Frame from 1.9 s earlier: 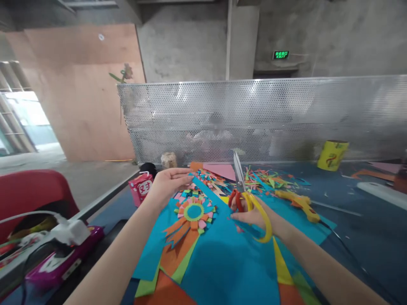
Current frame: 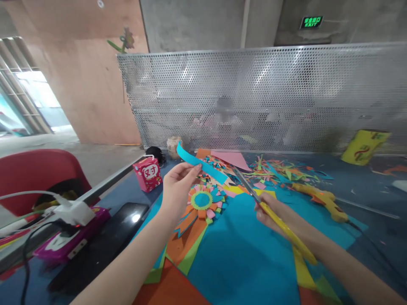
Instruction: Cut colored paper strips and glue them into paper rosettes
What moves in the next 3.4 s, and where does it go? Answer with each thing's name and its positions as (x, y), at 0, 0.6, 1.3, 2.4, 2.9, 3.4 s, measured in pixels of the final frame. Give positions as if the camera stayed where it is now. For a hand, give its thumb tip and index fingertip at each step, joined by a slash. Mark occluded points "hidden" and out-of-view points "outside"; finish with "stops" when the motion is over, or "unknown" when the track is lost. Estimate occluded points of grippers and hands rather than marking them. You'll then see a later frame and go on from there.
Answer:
yellow and red scissors: (266, 208) (265, 219) stops
blue paper strip: (201, 165) (187, 158) (189, 163) (194, 158) (210, 171) (209, 169)
left hand: (202, 166)/(198, 169) (209, 170)/(206, 174) (209, 170)/(206, 174) (209, 170)/(206, 174) (211, 171)/(209, 176) (213, 173)/(211, 179)
right hand: (252, 213)/(259, 212) (248, 222)/(256, 220) (248, 223)/(259, 223) stops

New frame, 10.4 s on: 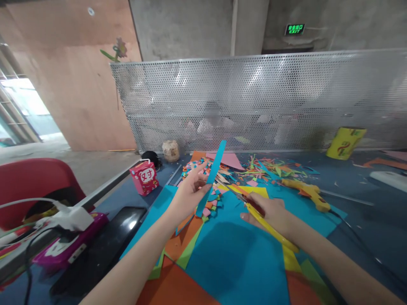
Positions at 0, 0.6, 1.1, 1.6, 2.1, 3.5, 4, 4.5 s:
yellow and red scissors: (254, 211) (253, 214) (254, 215) (253, 215) (249, 225) (259, 206) (267, 198) (271, 200)
blue paper strip: (212, 176) (222, 188) (219, 190) (219, 192) (219, 190) (219, 187) (231, 199) (226, 202)
left hand: (212, 184)/(209, 163) (221, 191)/(209, 159) (221, 188)/(207, 160) (220, 191)/(211, 163) (223, 191)/(217, 174) (217, 189)/(221, 185) (238, 208)/(240, 198) (239, 194)/(242, 184)
right hand: (240, 213)/(247, 210) (239, 220)/(243, 214) (240, 219)/(242, 212) (239, 219)/(249, 219) (234, 238)/(251, 229) (244, 211)/(261, 212) (258, 192)/(269, 197) (265, 193)/(272, 196)

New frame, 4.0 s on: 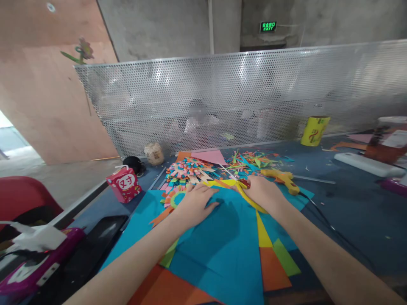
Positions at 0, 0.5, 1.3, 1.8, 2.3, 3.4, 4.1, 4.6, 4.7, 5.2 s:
yellow and red scissors: (245, 191) (248, 192) (259, 199) stops
blue paper strip: (213, 196) (209, 199) (204, 203) (204, 203) (204, 203) (204, 203) hidden hidden hidden hidden
left hand: (218, 203)/(220, 193) (221, 189)/(224, 180) (209, 223)/(217, 203) (197, 206)/(195, 188) (152, 199)/(159, 190) (210, 180)/(209, 173) (221, 162)/(220, 159) (223, 176)/(223, 172) (224, 173)/(223, 170) (230, 155)/(230, 150)
right hand: (236, 186)/(247, 189) (243, 186)/(251, 188) (232, 191)/(228, 192) (239, 178)/(236, 179) (226, 158)/(223, 154) (237, 166)/(223, 165) (249, 154)/(238, 157) (246, 167)/(241, 172) (250, 169)/(247, 176) (278, 176)/(290, 177)

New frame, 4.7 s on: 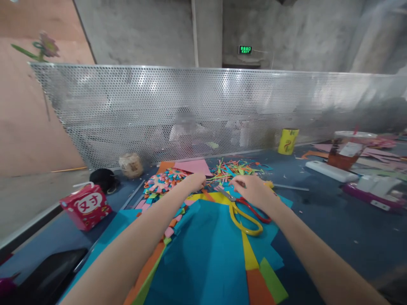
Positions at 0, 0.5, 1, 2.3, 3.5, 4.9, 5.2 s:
yellow hot glue gun: (268, 185) (261, 184) (261, 185) (267, 165) (249, 171) (224, 189) (224, 189)
left hand: (209, 185)/(208, 182) (215, 166)/(214, 161) (193, 165)/(193, 157) (243, 176)/(228, 152) (205, 212)/(203, 193) (196, 219)/(193, 207) (193, 217)/(190, 204)
right hand: (235, 182)/(231, 189) (261, 187)/(271, 187) (268, 192)/(267, 190) (260, 169)/(267, 174) (245, 181)/(251, 178) (233, 201)/(233, 190) (235, 200)/(233, 190)

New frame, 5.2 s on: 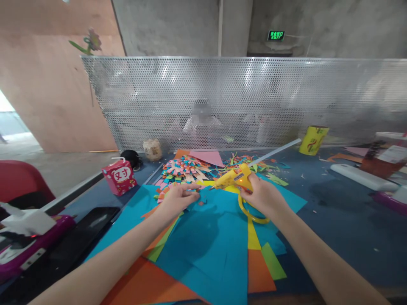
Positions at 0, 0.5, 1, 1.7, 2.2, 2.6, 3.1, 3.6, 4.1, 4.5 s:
blue paper strip: (204, 193) (204, 194) (204, 193) (185, 177) (166, 176) (167, 180) (166, 183) (167, 181) (151, 170) (138, 166)
yellow hot glue gun: (235, 177) (234, 178) (234, 178) (272, 185) (281, 195) stops
paper rosette with orange tails: (167, 198) (167, 198) (167, 198) (167, 198) (172, 197) (179, 196) (179, 197) (177, 192) (177, 187) (177, 185)
left hand: (203, 196)/(201, 187) (205, 197)/(204, 189) (203, 196)/(202, 186) (187, 179)/(186, 168) (168, 177)/(169, 170) (168, 181)/(171, 177) (169, 183)/(172, 178) (170, 182)/(171, 177) (153, 168)/(153, 165) (141, 164)/(139, 162)
right hand: (244, 189)/(244, 180) (244, 189)/(243, 182) (244, 188)/(242, 182) (278, 186)/(286, 188) (183, 207)/(185, 197) (196, 203)/(195, 190) (197, 193)/(199, 187) (186, 180)/(190, 178) (184, 178)/(190, 171) (185, 173)/(190, 165)

